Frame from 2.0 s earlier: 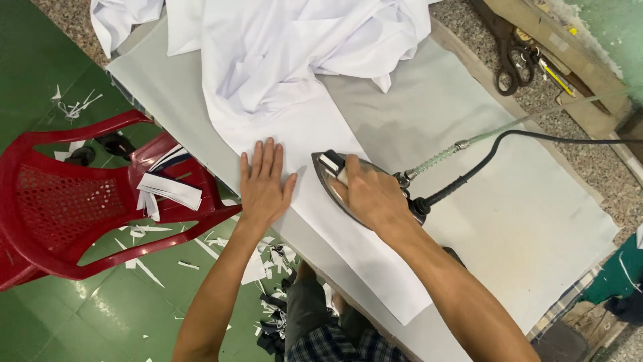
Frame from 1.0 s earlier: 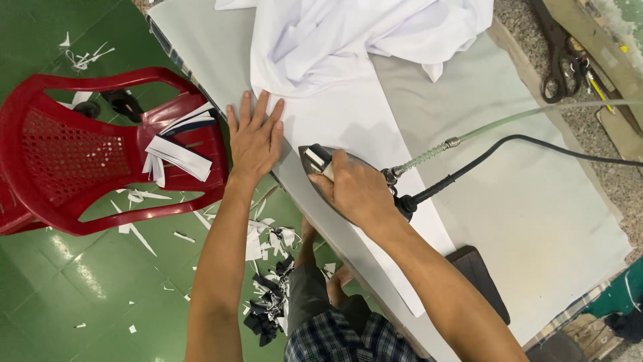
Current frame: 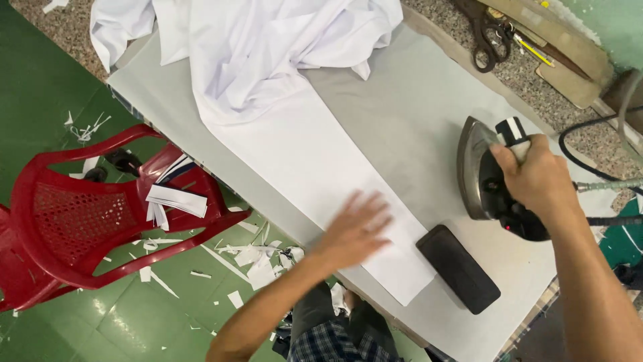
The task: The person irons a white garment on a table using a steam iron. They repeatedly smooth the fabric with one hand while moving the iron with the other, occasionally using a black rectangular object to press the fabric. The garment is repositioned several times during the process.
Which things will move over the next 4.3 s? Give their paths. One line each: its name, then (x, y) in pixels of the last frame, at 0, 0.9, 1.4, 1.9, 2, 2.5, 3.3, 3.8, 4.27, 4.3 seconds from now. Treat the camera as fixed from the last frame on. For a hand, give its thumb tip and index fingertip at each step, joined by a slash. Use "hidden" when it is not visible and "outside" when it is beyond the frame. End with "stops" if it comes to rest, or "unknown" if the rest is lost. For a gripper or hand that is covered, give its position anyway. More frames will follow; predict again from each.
steam iron: (502, 181) (497, 181) (393, 210) (376, 259) (392, 277) (461, 350) (512, 300) (502, 278) (411, 206) (413, 207)
black rectangular pressing block: (458, 268) (335, 179) (296, 146) (294, 191) (308, 207) (367, 268) (350, 228) (304, 152) stops
left hand: (388, 242)/(391, 219) (340, 200)/(344, 177) (301, 167)/(304, 142) (280, 205)/(317, 186) (292, 218)/(330, 203) (338, 282)/(389, 260) (349, 248)/(365, 220) (313, 168)/(310, 140) (312, 169)/(318, 140) (312, 171)/(321, 142)
right hand: (497, 146)/(526, 157) (507, 148)/(520, 150) (362, 212)/(375, 186) (339, 270)/(358, 261) (358, 286)/(378, 279) (437, 347)/(453, 333) (496, 347)/(547, 328) (501, 269)/(515, 251) (383, 202)/(397, 191) (384, 204)/(400, 196)

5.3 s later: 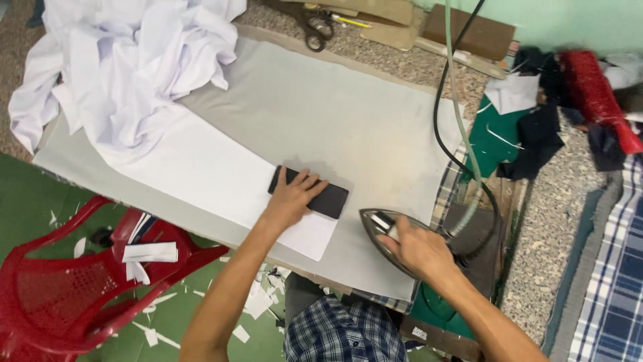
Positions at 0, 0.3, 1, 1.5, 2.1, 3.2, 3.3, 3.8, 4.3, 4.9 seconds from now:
steam iron: (407, 241) (481, 270) (472, 256) (472, 256) (472, 256) (472, 256) (472, 256) (472, 256) (472, 256) (447, 267)
black rectangular pressing block: (308, 192) (372, 197) (391, 177) stops
white long-sleeved garment: (149, 133) (149, 133) (149, 133) (144, 118) (107, 140) (165, 125) stops
left hand: (309, 211)/(327, 182) (371, 215)/(390, 187) (162, 189)/(158, 176) (136, 188)/(132, 164) (16, 158)/(12, 151) (261, 193)/(267, 168) (280, 230)/(294, 205) (227, 173)/(229, 150) (346, 225)/(349, 195) (331, 291)/(328, 257)
right hand: (379, 239)/(399, 235) (486, 248)/(504, 256) (342, 247)/(354, 229) (314, 242)/(311, 232) (309, 240)/(286, 231) (332, 226)/(340, 215) (313, 226)/(321, 214) (336, 240)/(343, 231) (462, 284)/(498, 271) (435, 271)/(456, 250)

